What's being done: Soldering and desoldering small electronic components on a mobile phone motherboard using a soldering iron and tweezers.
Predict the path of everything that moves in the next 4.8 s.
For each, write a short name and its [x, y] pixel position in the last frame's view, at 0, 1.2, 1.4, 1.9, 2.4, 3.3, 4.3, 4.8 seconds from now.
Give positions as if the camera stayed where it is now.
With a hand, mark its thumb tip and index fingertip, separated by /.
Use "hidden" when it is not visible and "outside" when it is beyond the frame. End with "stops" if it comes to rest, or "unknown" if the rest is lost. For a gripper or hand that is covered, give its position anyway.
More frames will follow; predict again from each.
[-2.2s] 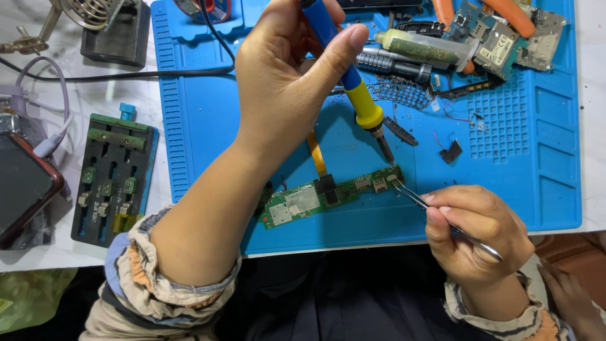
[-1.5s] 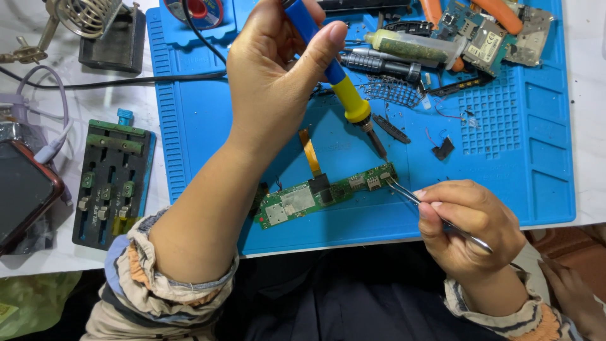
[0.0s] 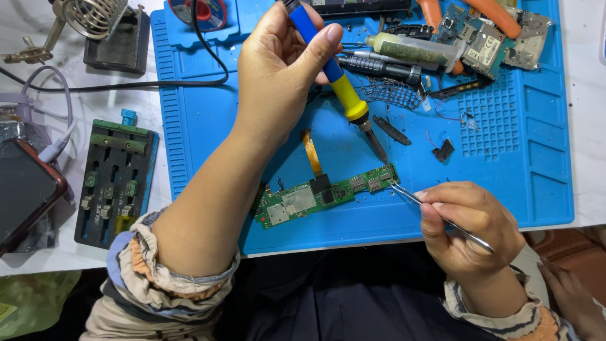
left hand: [334, 36]/[321, 32] [334, 36]/[321, 34] [333, 37]/[323, 34] [341, 43]/[331, 43] [342, 42]/[329, 42] [332, 33]/[318, 31] [337, 37]/[324, 34] [338, 38]/[325, 35]

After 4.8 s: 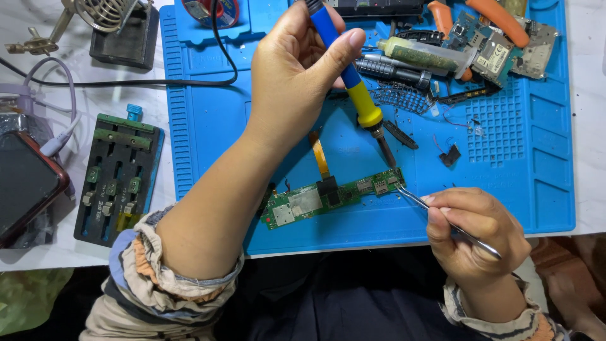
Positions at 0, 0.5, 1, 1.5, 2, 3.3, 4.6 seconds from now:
blue and yellow soldering iron: [354, 84] [358, 91] [354, 84] [375, 110] [393, 161] stops
left hand: [358, 39]/[344, 36] [361, 45]/[347, 42] [356, 40]/[343, 37] [395, 76]/[369, 65] [436, 169]/[406, 146] [444, 168]/[409, 151] [443, 168]/[413, 151]

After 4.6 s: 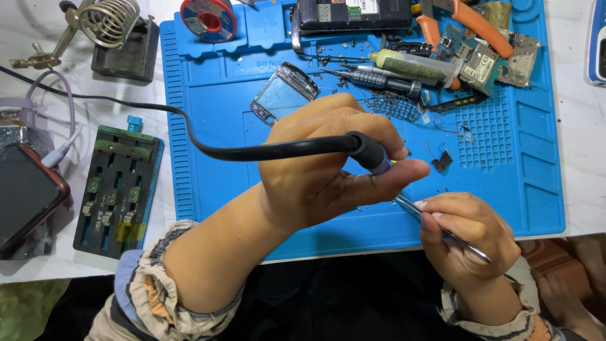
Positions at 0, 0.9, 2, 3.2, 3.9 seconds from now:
blue and yellow soldering iron: [381, 165] [385, 173] [354, 126] [362, 133] [371, 141]
left hand: [424, 171]/[396, 155] [429, 182]/[398, 164] [386, 110]/[367, 77] [400, 134]/[383, 99] [412, 143]/[393, 115]

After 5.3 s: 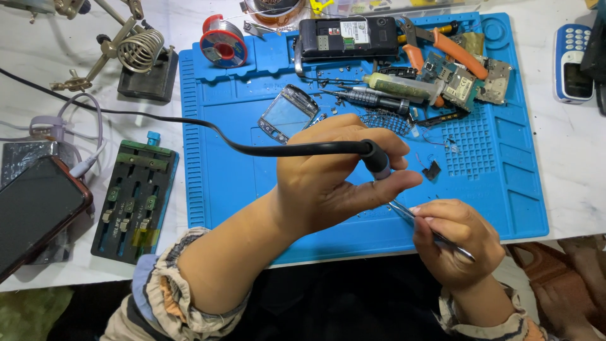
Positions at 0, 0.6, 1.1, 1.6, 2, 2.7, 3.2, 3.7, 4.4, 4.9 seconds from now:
blue and yellow soldering iron: [382, 171] [364, 141] [370, 150] [362, 137] [367, 145] [367, 143] [359, 137] [366, 142] [356, 133] [363, 142]
left hand: [419, 179]/[401, 156] [390, 131]/[371, 107] [396, 146]/[377, 117] [387, 127]/[369, 103] [390, 137]/[371, 109] [389, 132]/[371, 106] [375, 118]/[354, 97] [388, 130]/[370, 108] [370, 109]/[350, 95] [385, 126]/[367, 109]

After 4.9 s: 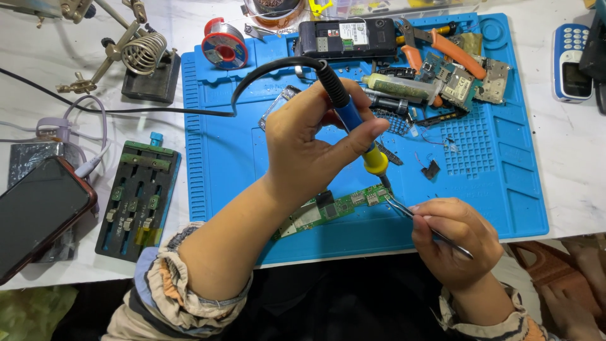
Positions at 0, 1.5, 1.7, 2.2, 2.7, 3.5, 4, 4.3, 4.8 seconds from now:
blue and yellow soldering iron: [362, 140] [361, 136] [359, 136] [358, 134] [358, 128] [359, 133] [355, 129] [360, 136] [360, 136]
left hand: [383, 124]/[365, 108] [380, 118]/[362, 107] [377, 118]/[360, 102] [374, 114]/[357, 103] [372, 111]/[354, 98] [370, 111]/[353, 99] [371, 110]/[354, 98] [376, 115]/[359, 104] [372, 112]/[354, 100]

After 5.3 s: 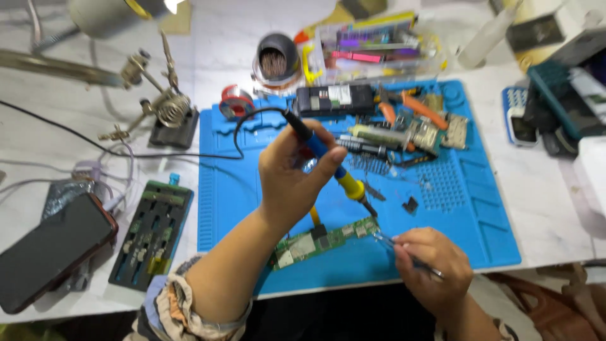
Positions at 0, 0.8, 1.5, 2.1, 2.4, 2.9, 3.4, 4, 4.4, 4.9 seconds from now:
blue and yellow soldering iron: [339, 173] [335, 176] [340, 177] [345, 179] [342, 176] [348, 182] [344, 177] [340, 172] [341, 174] [344, 178]
left hand: [342, 152]/[329, 143] [337, 153]/[327, 146] [347, 159]/[332, 149] [354, 160]/[340, 151] [347, 155]/[333, 145] [355, 162]/[342, 151] [349, 156]/[333, 146] [344, 150]/[332, 143] [345, 152]/[332, 144] [351, 157]/[336, 148]

